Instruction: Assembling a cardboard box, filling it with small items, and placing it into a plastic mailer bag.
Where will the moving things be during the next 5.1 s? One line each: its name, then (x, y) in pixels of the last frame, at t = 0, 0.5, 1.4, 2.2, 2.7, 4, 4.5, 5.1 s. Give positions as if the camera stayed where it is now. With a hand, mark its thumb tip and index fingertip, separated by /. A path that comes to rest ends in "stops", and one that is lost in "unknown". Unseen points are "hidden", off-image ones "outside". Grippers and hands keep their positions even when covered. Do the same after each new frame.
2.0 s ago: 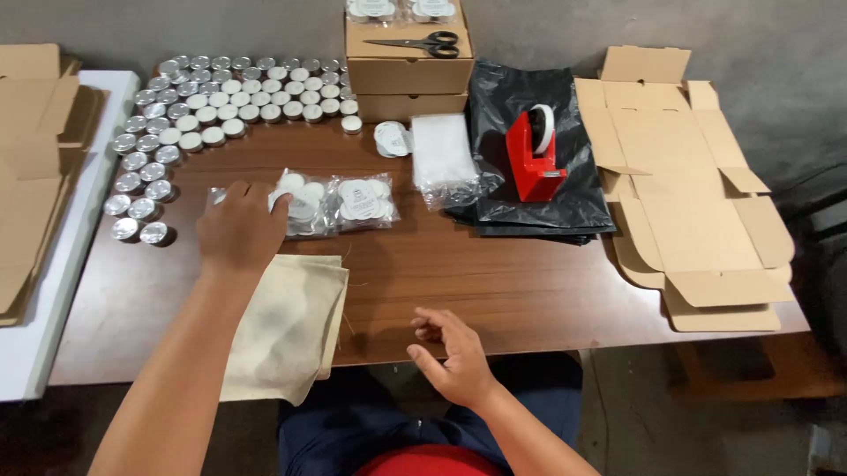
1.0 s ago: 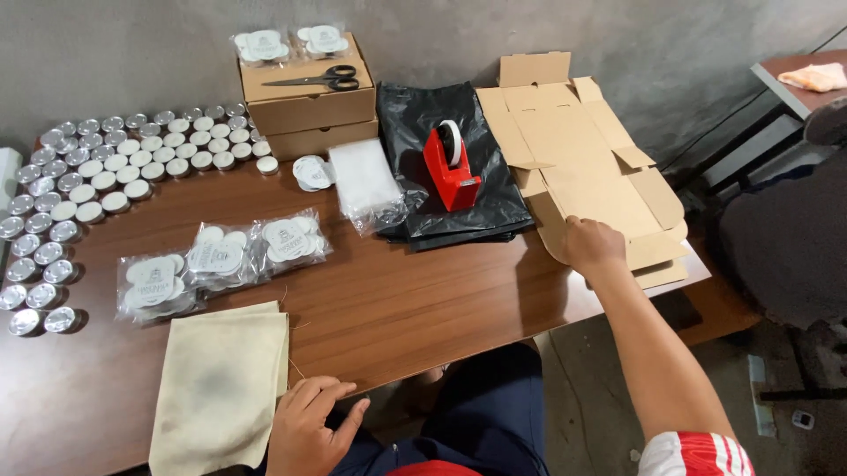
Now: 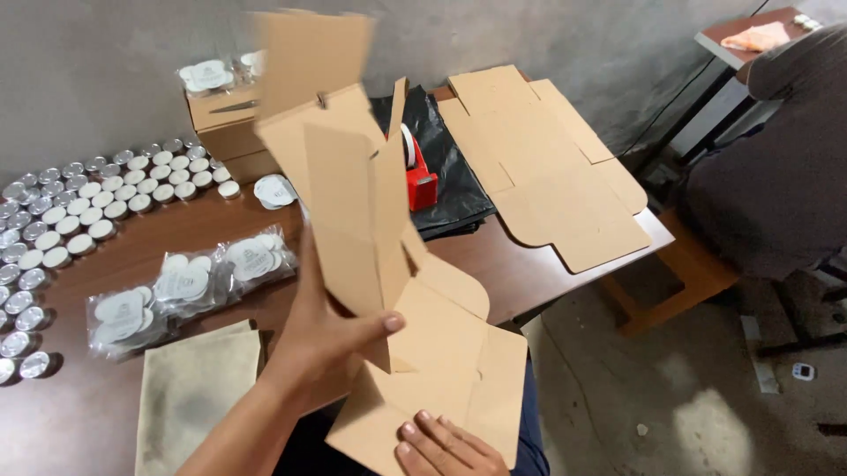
brown cardboard mailer box: (390, 264) (322, 287) (344, 292) (347, 302) (350, 302) (368, 351) (374, 355) (362, 346)
left hand: (402, 317)/(334, 206) (231, 306)/(232, 247) (251, 249)/(243, 214) (264, 198)/(282, 213) (254, 206)/(238, 190) (306, 273)/(309, 271) (314, 284)/(316, 275) (298, 333)/(308, 285)
right hand: (402, 471)/(396, 444) (442, 338)/(457, 286) (404, 199)/(400, 161) (381, 176)/(378, 181) (394, 173)/(395, 150) (381, 253)/(379, 249) (373, 261)/(361, 237) (450, 304)/(416, 269)

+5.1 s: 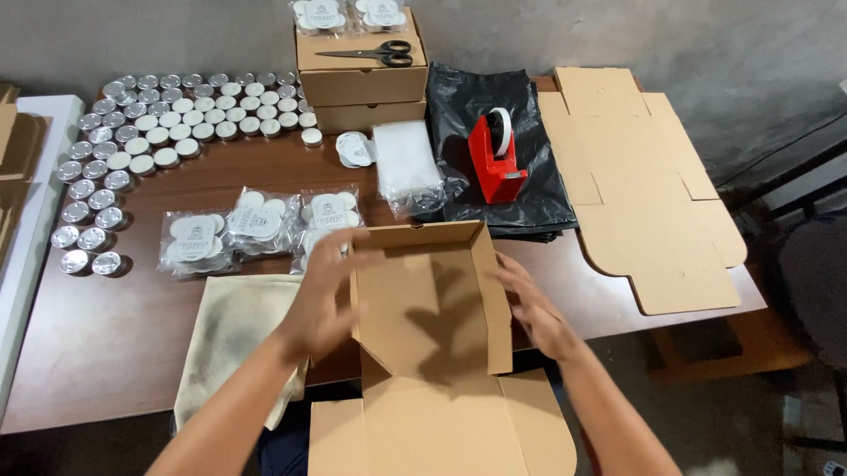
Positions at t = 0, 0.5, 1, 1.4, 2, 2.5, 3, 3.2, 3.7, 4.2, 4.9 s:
brown cardboard mailer box: (430, 337) (426, 337) (429, 337) (451, 330) (497, 322) (464, 308) (461, 318) (465, 302) (461, 296) stops
clear packet of tealight candles: (331, 210) (331, 210) (331, 210) (331, 210) (331, 210) (331, 210) (331, 210) (331, 210) (331, 210) (324, 211) (405, 263)
left hand: (366, 305)/(384, 258) (387, 310)/(376, 311) (379, 307)/(391, 297) (396, 299)/(406, 296) (491, 371)/(492, 375) (463, 397)/(431, 332) (427, 428)/(401, 331) (424, 388)/(410, 334) (410, 378)/(386, 334) stops
right hand: (516, 311)/(486, 266) (478, 307)/(486, 297) (574, 399)/(548, 391) (561, 455)/(559, 422) (607, 241)/(595, 242) (532, 245)/(529, 219) (460, 280)/(466, 239) (454, 265)/(467, 224) (341, 203)/(330, 162) (328, 240)/(329, 216) (402, 280)/(387, 250)

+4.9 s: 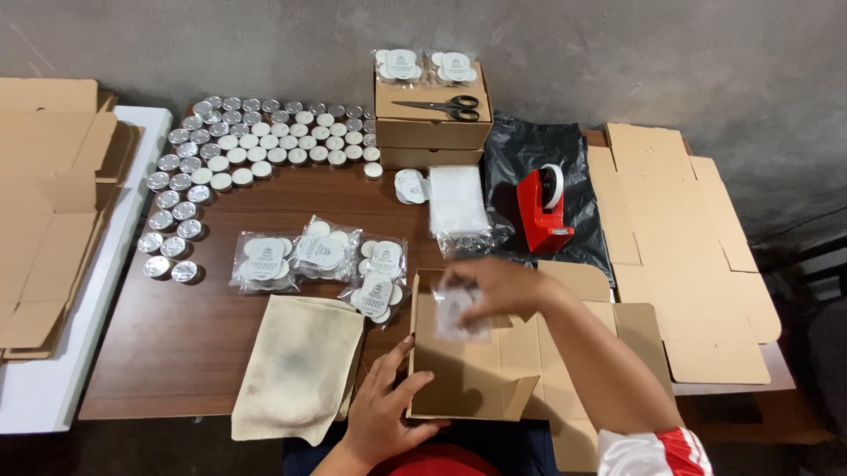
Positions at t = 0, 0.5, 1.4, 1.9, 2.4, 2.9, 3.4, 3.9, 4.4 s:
clear packet of tealight candles: (459, 312) (437, 320) stops
clear packet of tealight candles: (375, 295) (375, 295) (375, 295) (375, 295) (368, 302) (486, 307) (484, 312) stops
right hand: (455, 328)/(441, 295) (450, 341)/(443, 322) (450, 329)/(442, 302) (376, 315)/(381, 274) (366, 296)/(366, 281) (488, 311)/(506, 279) (489, 320)/(492, 308) (487, 302)/(486, 293) (492, 328)/(495, 317)

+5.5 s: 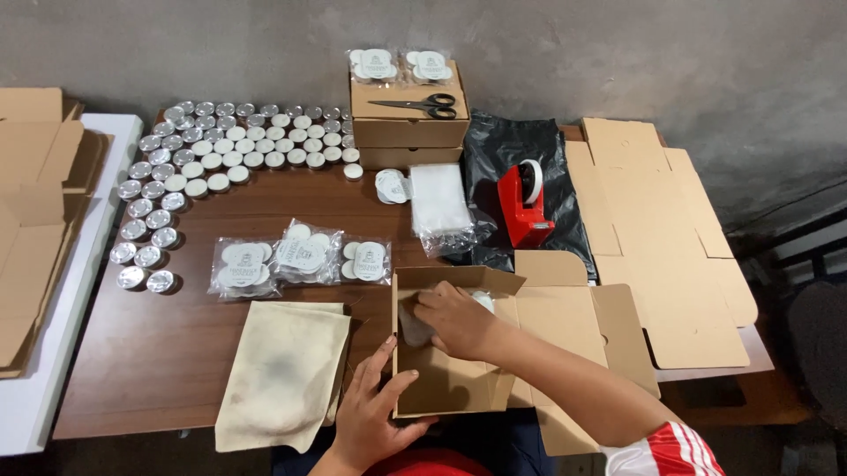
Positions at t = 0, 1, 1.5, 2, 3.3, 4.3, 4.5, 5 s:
clear packet of tealight candles: (482, 303) (484, 324) (465, 312) (465, 314) (457, 325) (457, 325) (457, 325) hidden
clear packet of tealight candles: (304, 249) (304, 249) (304, 249) (304, 249) (385, 286) (420, 315) stops
clear packet of tealight candles: (365, 260) (365, 260) (365, 260) (365, 260) (365, 260) (365, 260) (365, 251) (470, 313)
right hand: (435, 340)/(426, 319) (492, 350)/(475, 303) (474, 344)/(480, 295) (482, 312)/(489, 305) (392, 312)/(369, 260) (359, 293)/(359, 237) (363, 275)/(367, 240) (460, 323)/(483, 299)

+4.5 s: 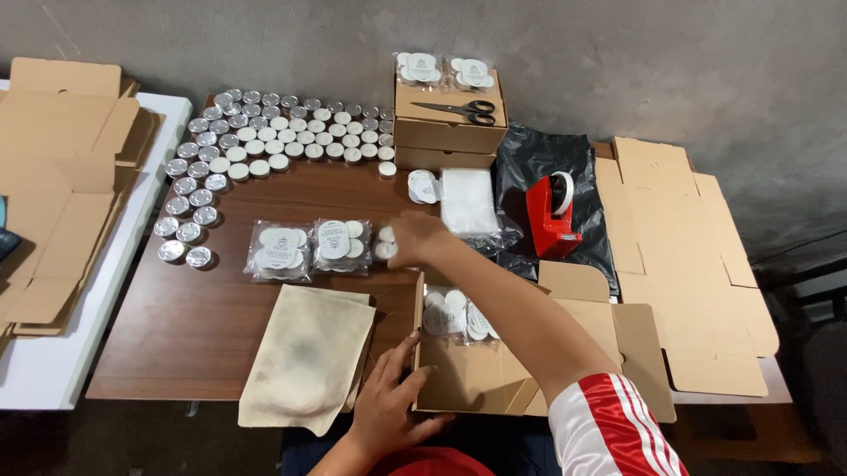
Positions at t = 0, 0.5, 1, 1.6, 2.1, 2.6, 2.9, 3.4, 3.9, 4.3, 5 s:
clear packet of tealight candles: (394, 245) (495, 314) stops
stack of tealight candle packets: (341, 246) (341, 246) (341, 246) (341, 246) (350, 250) (458, 364) stops
stack of tealight candle packets: (279, 251) (279, 251) (279, 251) (279, 251) (279, 251) (279, 251) (279, 251) (279, 251) (279, 251) (285, 242) (396, 261)
left hand: (453, 412)/(430, 371) (456, 412)/(437, 370) (453, 413)/(436, 369) (452, 411)/(436, 371) (453, 410)/(432, 372) (452, 410)/(426, 351) (453, 412)/(427, 354) (455, 414)/(428, 353) (450, 434)/(420, 347) (333, 256)/(269, 210) (400, 293)/(405, 227)
right hand: (389, 268)/(395, 235) (482, 322)/(505, 302) (482, 338)/(491, 287) (350, 284)/(335, 208) (355, 287)/(342, 220) (462, 397)/(446, 328) (447, 407)/(436, 333) (477, 371)/(487, 383) (492, 356)/(497, 355) (506, 363)/(505, 348) (542, 357)/(540, 332)

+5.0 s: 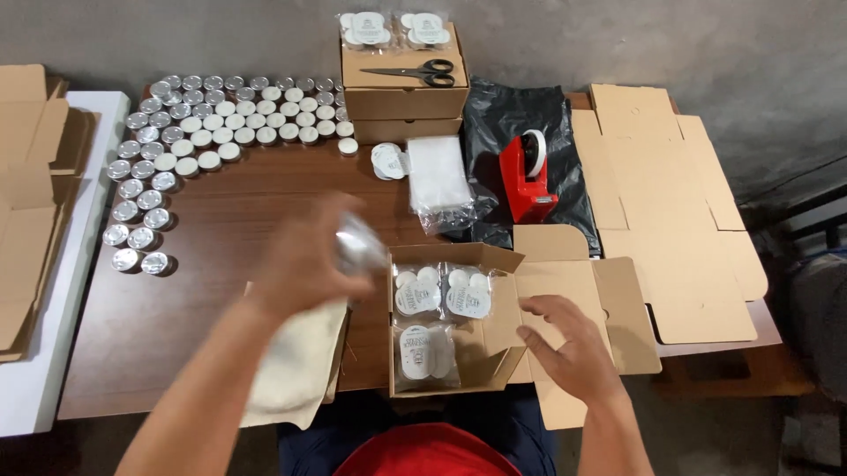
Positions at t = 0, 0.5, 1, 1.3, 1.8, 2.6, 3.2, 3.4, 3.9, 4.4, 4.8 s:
stack of tealight candle packets: (357, 247) (487, 351) (483, 350) (489, 347) (483, 349) (480, 349) (477, 352) (480, 351) (480, 346) (488, 352) (481, 356)
left hand: (366, 281)/(364, 210) (479, 379)/(498, 334) (459, 374)/(499, 334) (457, 372)/(497, 340) (437, 381)/(418, 323) (430, 376)/(415, 325) stops
right hand: (522, 329)/(519, 303) (527, 369)/(524, 365) (523, 373)/(519, 358) (523, 367)/(516, 328) (496, 358)/(508, 336) (473, 357)/(494, 332) (469, 371)/(477, 333) (479, 374)/(479, 328) (484, 354)/(453, 320) (489, 349)/(490, 312) (486, 346)/(458, 328)

